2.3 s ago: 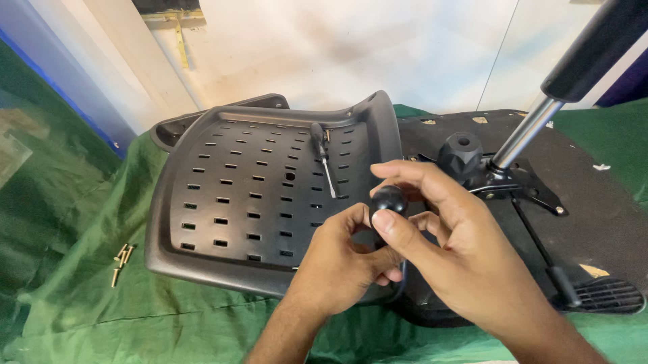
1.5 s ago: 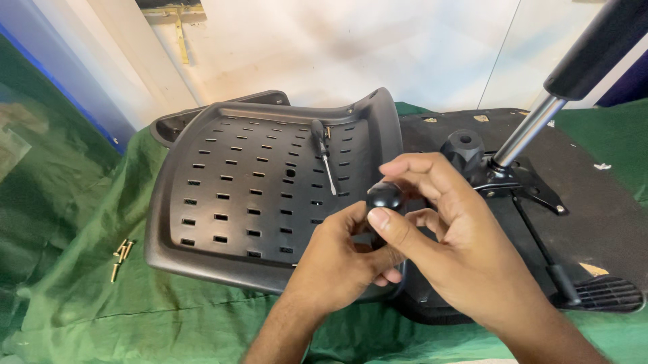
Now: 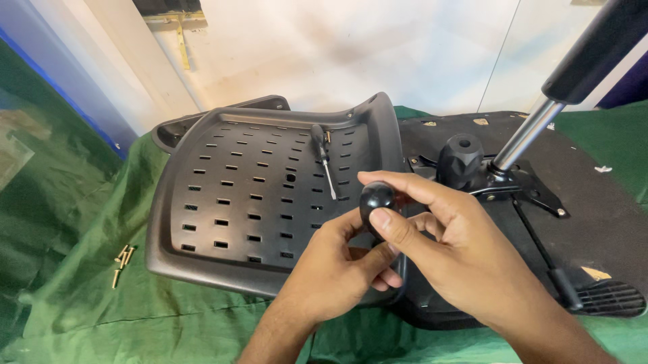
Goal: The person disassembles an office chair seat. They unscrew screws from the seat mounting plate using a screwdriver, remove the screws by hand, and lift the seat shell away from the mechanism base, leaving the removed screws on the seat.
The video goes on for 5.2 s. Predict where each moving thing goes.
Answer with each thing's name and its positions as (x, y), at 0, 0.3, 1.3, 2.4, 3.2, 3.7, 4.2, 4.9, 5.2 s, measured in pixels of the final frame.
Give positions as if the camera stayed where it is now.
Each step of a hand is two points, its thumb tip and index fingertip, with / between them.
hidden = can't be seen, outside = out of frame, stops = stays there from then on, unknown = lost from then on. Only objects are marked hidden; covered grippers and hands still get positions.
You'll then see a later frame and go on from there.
left hand: (396, 246)/(400, 221) (397, 242)/(397, 230) (400, 245)/(402, 239) (393, 258)/(396, 222) (396, 246)/(405, 234) (394, 254)/(400, 239) (391, 256)/(393, 226) (392, 245)/(393, 228) (386, 274)/(366, 237)
right hand: (378, 219)/(362, 185) (374, 220)/(374, 191) (378, 214)/(357, 184) (367, 240)/(347, 188) (366, 231)/(348, 171) (372, 228)/(362, 189) (365, 239)/(352, 173) (365, 240)/(347, 187) (375, 231)/(360, 167)

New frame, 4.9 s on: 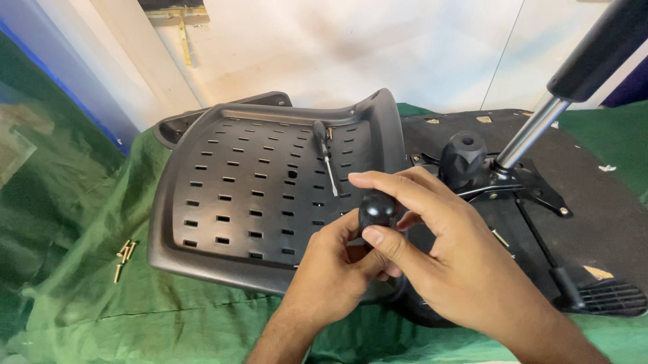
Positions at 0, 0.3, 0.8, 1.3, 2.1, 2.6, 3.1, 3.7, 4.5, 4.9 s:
large black-handled screwdriver: (378, 215) (384, 213) (390, 215) (396, 213) (392, 214) (394, 212) (403, 204) (407, 193) (424, 190) (401, 199)
long metal screw: hidden hidden hidden (383, 272) (385, 273) (383, 276) (378, 276) (359, 259) (343, 223) (325, 230)
left hand: (394, 242)/(396, 225) (388, 271)/(368, 234) (383, 280)/(376, 273) (393, 279)/(381, 272) (405, 280)/(380, 276) (406, 285)/(377, 282) (401, 286)/(371, 284) (381, 260)/(359, 263) (337, 220)/(341, 210) (319, 233)/(321, 224)
right hand: (368, 237)/(351, 183) (378, 228)/(364, 163) (389, 220)/(396, 176) (401, 209)/(402, 168) (391, 220)/(380, 181) (408, 200)/(392, 166) (413, 201)/(413, 152) (415, 182)/(423, 128) (436, 182)/(452, 134) (408, 194)/(419, 148)

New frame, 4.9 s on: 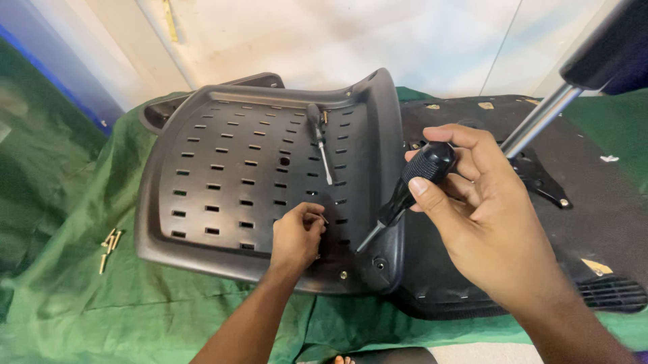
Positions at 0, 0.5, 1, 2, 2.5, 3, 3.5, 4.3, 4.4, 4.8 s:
large black-handled screwdriver: (407, 191) (372, 206) (353, 227) (336, 236) (329, 240) (335, 239) (336, 243) (337, 238) (338, 239) (343, 240)
long metal screw: (324, 219) (310, 217) stops
left hand: (318, 222)/(320, 212) (294, 240)/(298, 232) (326, 265)/(335, 246) (338, 269)/(347, 261) (336, 267)/(346, 256) (339, 260)/(339, 248) (346, 266)/(327, 251) (345, 265)/(345, 251) (347, 265)/(346, 248) (356, 267)/(344, 250)
right hand: (416, 186)/(428, 136) (376, 206)/(386, 157) (357, 229)/(357, 183) (337, 241)/(333, 199) (332, 245)/(322, 202) (330, 245)/(316, 210) (341, 240)/(326, 225) (341, 225)/(322, 219) (339, 230)/(326, 218) (353, 223)/(328, 220)

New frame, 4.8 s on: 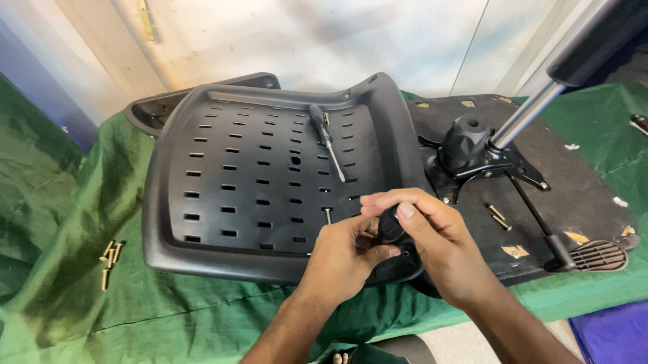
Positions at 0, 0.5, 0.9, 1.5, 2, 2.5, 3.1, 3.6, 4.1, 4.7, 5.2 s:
left hand: (398, 252)/(383, 237) (398, 251)/(373, 239) (385, 253)/(376, 244) (399, 258)/(376, 241) (392, 252)/(382, 231) (384, 254)/(378, 244) (389, 254)/(381, 242) (400, 249)/(385, 232) (396, 251)/(385, 245) (394, 253)/(384, 224) (392, 245)/(378, 246)
right hand: (406, 207)/(377, 208) (398, 207)/(388, 195) (401, 205)/(379, 206) (384, 233)/(383, 210) (383, 235)/(373, 209) (386, 228)/(372, 210) (383, 228)/(370, 203) (382, 225)/(376, 210) (393, 224)/(373, 212) (391, 236)/(382, 220) (391, 222)/(370, 206)

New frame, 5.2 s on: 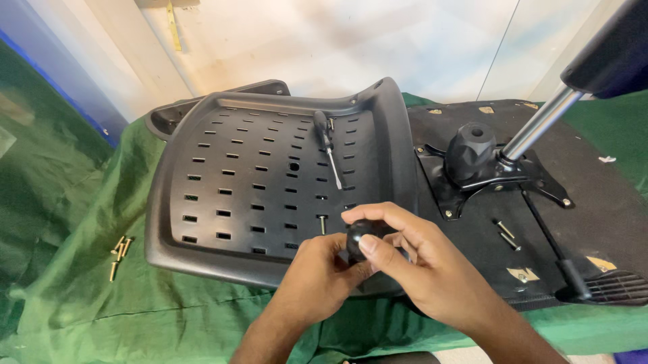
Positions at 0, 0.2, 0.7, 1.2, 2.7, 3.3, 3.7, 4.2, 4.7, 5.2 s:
left hand: (372, 266)/(360, 265) (373, 264)/(364, 256) (370, 268)/(362, 253) (373, 269)/(369, 252) (368, 267)/(366, 248) (379, 273)/(371, 245) (370, 272)/(370, 258) (375, 266)/(372, 255) (371, 266)/(367, 240) (371, 267)/(368, 233)
right hand: (364, 243)/(348, 224) (357, 248)/(356, 214) (359, 246)/(350, 223) (358, 251)/(344, 218) (353, 252)/(348, 230) (360, 252)/(370, 219) (359, 259)/(354, 227) (357, 249)/(345, 217) (352, 253)/(347, 226) (354, 252)/(354, 219)

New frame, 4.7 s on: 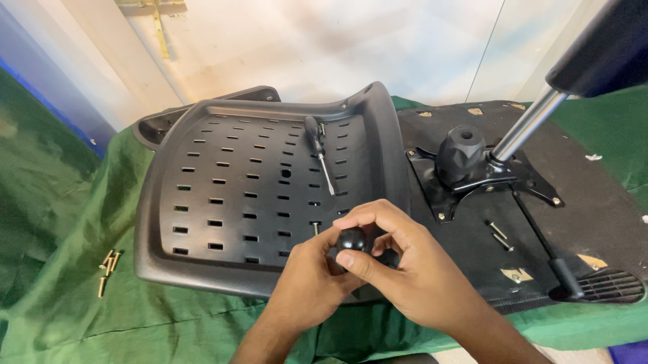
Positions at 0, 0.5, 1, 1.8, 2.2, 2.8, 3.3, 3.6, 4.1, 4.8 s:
left hand: (366, 271)/(362, 244) (366, 271)/(362, 237) (370, 271)/(365, 257) (371, 267)/(379, 248) (371, 266)/(364, 246) (378, 271)/(363, 248) (375, 271)/(382, 244) (373, 278)/(375, 241) (378, 288)/(383, 235) (376, 280)/(377, 262)
right hand: (346, 259)/(341, 232) (348, 257)/(347, 224) (359, 250)/(342, 224) (364, 247)/(345, 225) (355, 249)/(357, 232) (359, 251)/(353, 213) (350, 256)/(342, 226) (351, 250)/(341, 229) (350, 267)/(356, 241) (345, 272)/(340, 233)

